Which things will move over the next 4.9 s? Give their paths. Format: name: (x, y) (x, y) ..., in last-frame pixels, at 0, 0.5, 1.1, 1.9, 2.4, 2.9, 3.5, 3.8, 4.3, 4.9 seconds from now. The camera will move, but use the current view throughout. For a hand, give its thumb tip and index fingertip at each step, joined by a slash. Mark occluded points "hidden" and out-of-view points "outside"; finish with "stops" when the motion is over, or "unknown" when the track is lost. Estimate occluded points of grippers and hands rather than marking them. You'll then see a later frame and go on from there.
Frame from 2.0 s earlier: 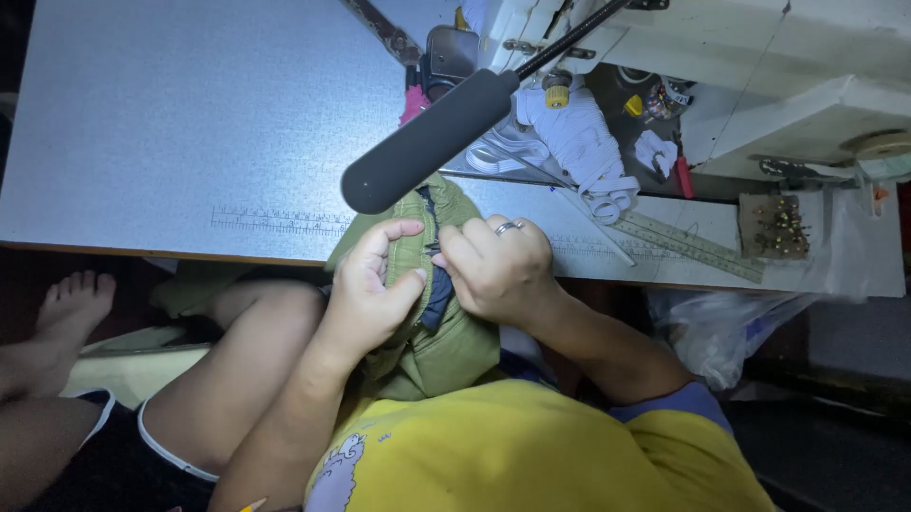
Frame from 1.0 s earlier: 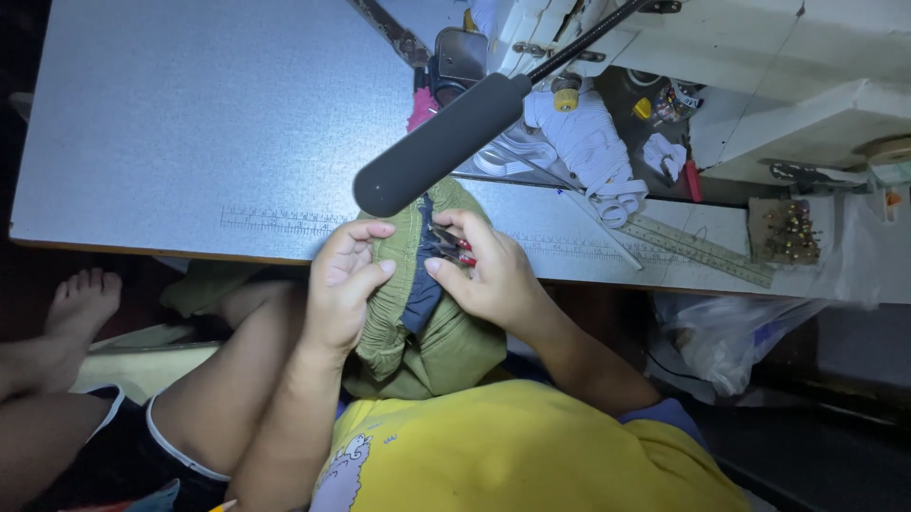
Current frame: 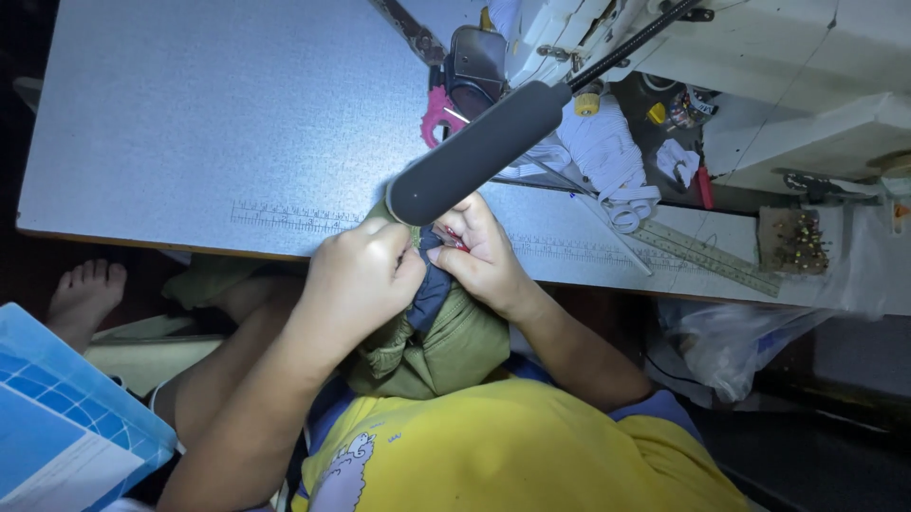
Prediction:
red thread snips: (453, 239) (461, 238) (472, 264) (458, 261) (478, 260) (489, 263) (473, 262) (476, 262) (471, 255) (463, 257)
left hand: (411, 252)/(400, 258) (417, 252)/(395, 240) (419, 269)/(420, 230) (439, 274)/(433, 230) (431, 276)/(424, 234) (429, 271)/(427, 226) (433, 274)/(433, 234) (436, 273)/(430, 231) (438, 275)/(433, 230) (439, 276)/(436, 235)
right hand: (428, 249)/(425, 196) (429, 249)/(433, 205) (477, 269)/(464, 229) (462, 266)/(454, 232) (456, 276)/(457, 230) (477, 268)/(471, 230) (469, 265)/(465, 240) (469, 266)/(464, 238) (474, 260)/(476, 249) (467, 256)/(475, 253)

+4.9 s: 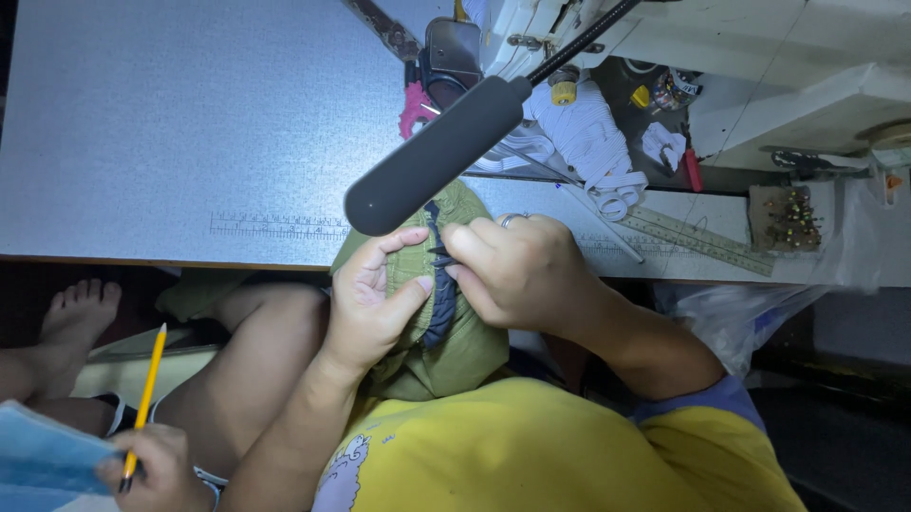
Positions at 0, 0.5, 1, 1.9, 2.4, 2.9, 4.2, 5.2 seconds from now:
olive green pants with navy lining: (433, 306) (433, 298) (422, 285) (422, 285) (406, 298) (388, 299) (408, 288) (431, 278)
red thread snips: (448, 259) (482, 247) (548, 226) (548, 226) (548, 226) (548, 226) (548, 226) (534, 208)
left hand: (427, 279)/(422, 237) (418, 262)/(411, 221) (304, 276)/(262, 229) (143, 474)/(97, 414) outside (225, 440)/(199, 339) (332, 340)/(324, 310) (402, 205)/(389, 185)
right hand: (452, 258)/(460, 255) (459, 261)/(458, 223) (546, 255)/(546, 233) (481, 335)/(469, 325) (531, 354)/(515, 308) (321, 244)/(292, 212) (462, 167)/(463, 156) (534, 220)/(534, 199)

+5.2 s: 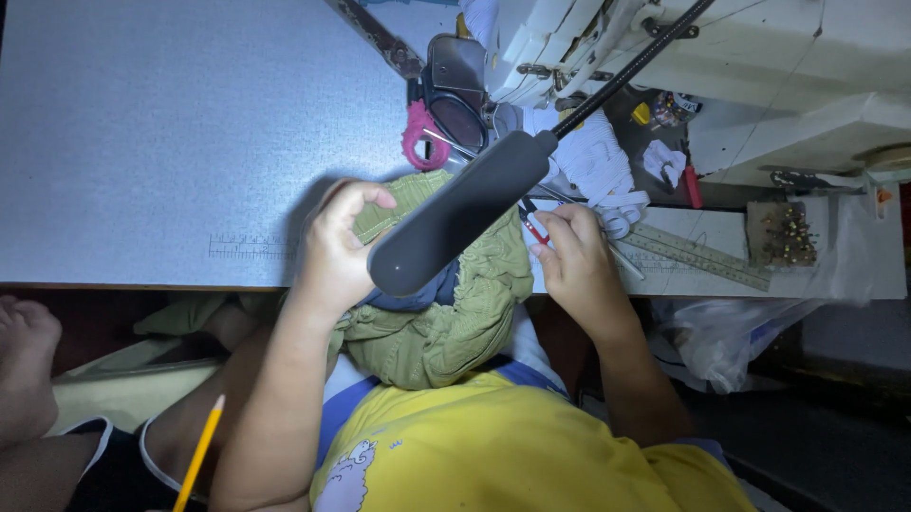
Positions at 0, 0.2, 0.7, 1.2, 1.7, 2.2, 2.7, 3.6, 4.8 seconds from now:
olive green pants with navy lining: (434, 302) (435, 298) (419, 302) (418, 301) (413, 300) (414, 302) (417, 303) stops
red thread snips: (537, 229) (545, 224) (470, 274) (440, 167) (411, 207) (413, 207) (417, 206) (459, 248) hidden
left hand: (405, 229)/(393, 210) (408, 224)/(389, 199) (397, 219)/(389, 180) (388, 217)/(376, 165) (388, 214)/(376, 163) (390, 216)/(377, 166) (394, 214)/(383, 165) (416, 228)/(387, 180) (417, 238)/(390, 194)
right hand: (537, 240)/(536, 218) (560, 228)/(549, 213) (448, 275)/(447, 255) (431, 252)/(424, 246) (497, 283)/(493, 277) (518, 308)/(515, 301) (524, 311)/(522, 303) (447, 244)/(454, 234) (457, 239)/(467, 259)

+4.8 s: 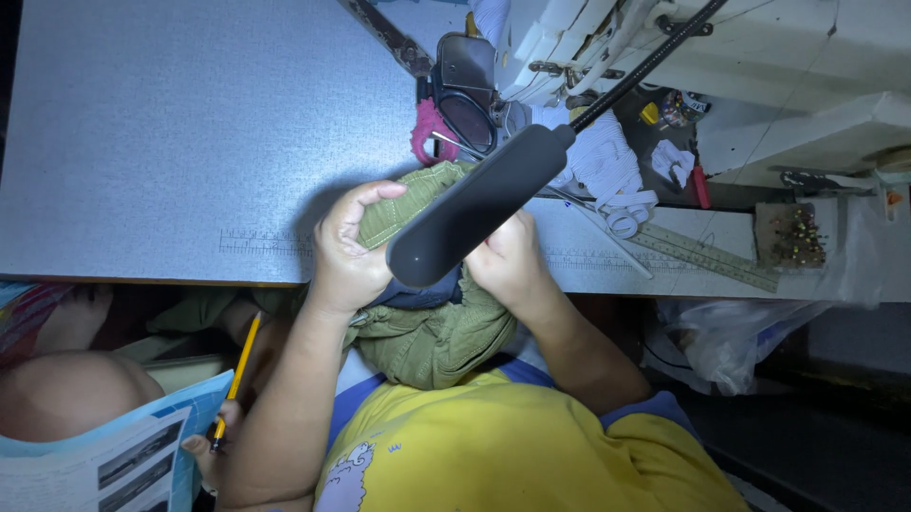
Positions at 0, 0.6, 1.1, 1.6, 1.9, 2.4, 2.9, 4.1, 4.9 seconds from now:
right hand: (465, 233)/(475, 253) (458, 234)/(476, 255) (455, 233)/(473, 251) (450, 238)/(470, 252) (448, 232)/(469, 248) (438, 229)/(460, 246) (456, 216)/(476, 235) (440, 226)/(463, 248) (440, 233)/(466, 255)

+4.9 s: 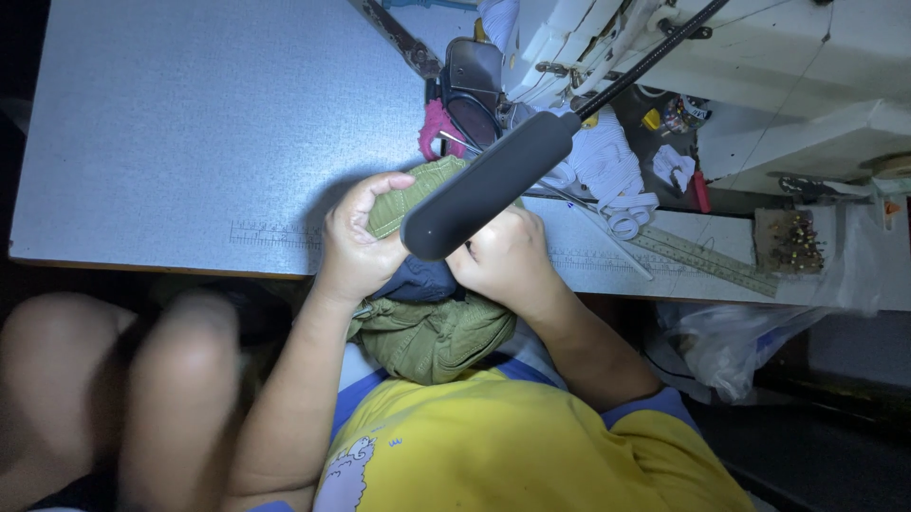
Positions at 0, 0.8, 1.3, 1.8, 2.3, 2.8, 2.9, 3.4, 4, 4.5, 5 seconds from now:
right hand: (447, 227)/(472, 250) (448, 233)/(467, 247) (445, 236)/(462, 249) (450, 231)/(468, 244) (453, 230)/(467, 243) (444, 214)/(466, 233) (441, 213)/(464, 232) (461, 212)/(479, 231) (446, 202)/(465, 222) (457, 211)/(473, 229) (447, 210)/(463, 228)

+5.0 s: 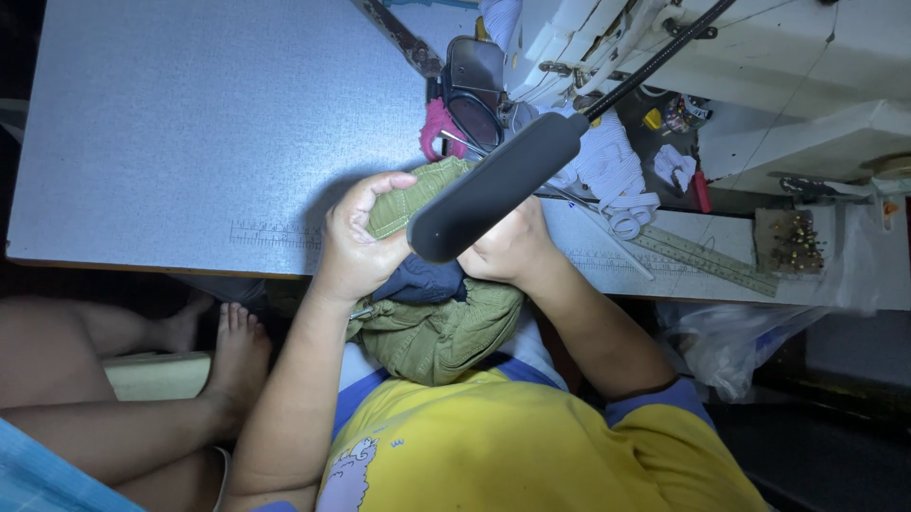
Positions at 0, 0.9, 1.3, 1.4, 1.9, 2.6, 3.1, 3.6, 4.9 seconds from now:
olive green pants with navy lining: (434, 290) (433, 288) (434, 287) (434, 288) (435, 288) (442, 295) (448, 295) (448, 291) (473, 279)
red thread snips: hidden hidden hidden hidden hidden (453, 207) (476, 214) (481, 209) (575, 232)
left hand: (434, 225)/(409, 180) (432, 227)/(410, 181) (428, 224)/(407, 180) (429, 226)/(408, 180) (432, 227)/(410, 181) (416, 230)/(415, 176) (411, 220)/(407, 172) (393, 205)/(403, 178) (427, 269)/(412, 224)
right hand: (452, 209)/(468, 227) (450, 205)/(463, 223) (458, 207)/(471, 224) (459, 213)/(473, 230) (463, 225)/(472, 239) (446, 211)/(448, 198) (449, 217)/(462, 196) (450, 226)/(464, 178) (540, 246)/(544, 197)

